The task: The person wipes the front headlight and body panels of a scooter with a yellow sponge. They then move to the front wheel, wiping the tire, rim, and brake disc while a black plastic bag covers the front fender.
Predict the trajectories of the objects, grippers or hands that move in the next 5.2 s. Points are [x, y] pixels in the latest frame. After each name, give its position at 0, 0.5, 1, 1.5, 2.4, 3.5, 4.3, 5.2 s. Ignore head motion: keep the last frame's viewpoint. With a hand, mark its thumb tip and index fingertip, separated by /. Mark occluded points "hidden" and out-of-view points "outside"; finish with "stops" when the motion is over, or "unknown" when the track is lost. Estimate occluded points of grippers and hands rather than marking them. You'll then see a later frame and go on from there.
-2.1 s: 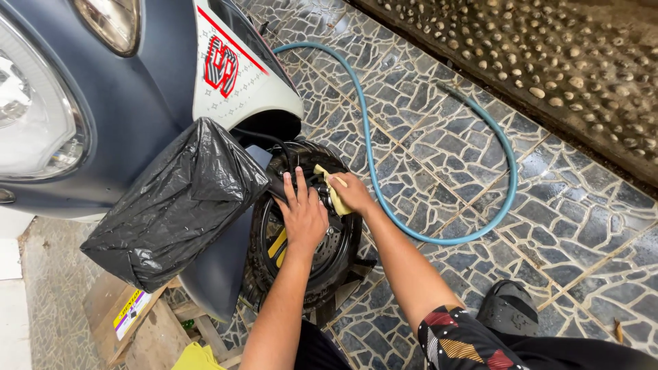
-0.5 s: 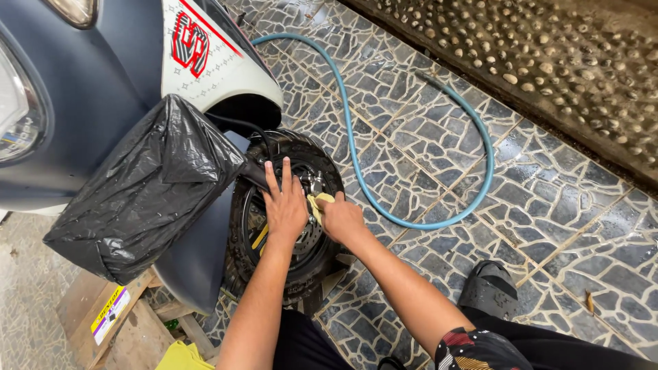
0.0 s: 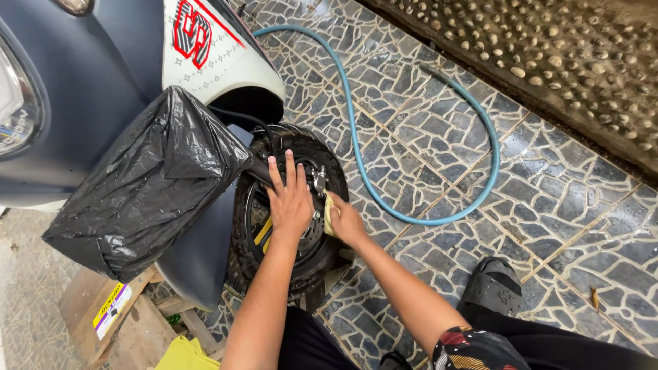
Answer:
pale yellow sponge cloth: [329, 216] [339, 212] [326, 188] [331, 185] [326, 187] [348, 212] [336, 214] [333, 208]
right hand: [332, 207]/[327, 190] [337, 201]/[327, 195] [331, 187]/[323, 170] [337, 190]/[329, 183] [323, 169]/[325, 172] [346, 202]/[345, 214] [326, 205]/[326, 195] [328, 201]/[329, 188]

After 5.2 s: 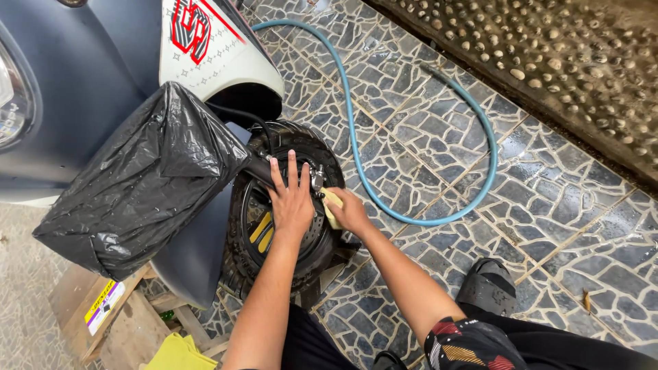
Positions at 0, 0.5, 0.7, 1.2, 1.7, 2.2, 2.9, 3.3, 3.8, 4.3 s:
pale yellow sponge cloth: [331, 208] [333, 237] [354, 205] [363, 208] [340, 200] [334, 206] [325, 214] [290, 289] [270, 259] [289, 265]
left hand: [303, 188]/[303, 162] [304, 190]/[305, 163] [304, 186]/[305, 161] [305, 186]/[304, 160] [307, 187]/[303, 162] [311, 227]/[310, 196] [277, 264]/[275, 239] [268, 265]/[271, 243] [262, 272]/[249, 244] [263, 277]/[237, 243]
right hand: [327, 201]/[328, 188] [325, 223]/[322, 218] [356, 194]/[353, 190] [364, 197]/[362, 192] [342, 201]/[342, 182] [317, 262]/[313, 255] [329, 221]/[320, 213] [280, 264]/[289, 262] [262, 241]/[261, 237] [286, 261]/[275, 246]

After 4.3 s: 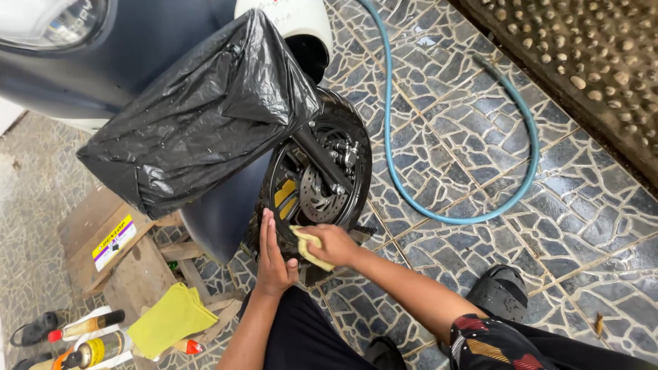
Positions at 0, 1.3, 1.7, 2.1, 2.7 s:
pale yellow sponge cloth: [311, 249] [385, 161] [316, 142] [313, 139] [340, 168]
left hand: [292, 257]/[270, 219] [333, 200]/[329, 180] [335, 187]/[314, 164] [334, 193]/[318, 170] [327, 200]/[313, 179]
right hand: [308, 245]/[298, 228] [383, 159]/[388, 135] [317, 144]/[308, 134] [301, 148]/[310, 136] [329, 165]/[340, 157]

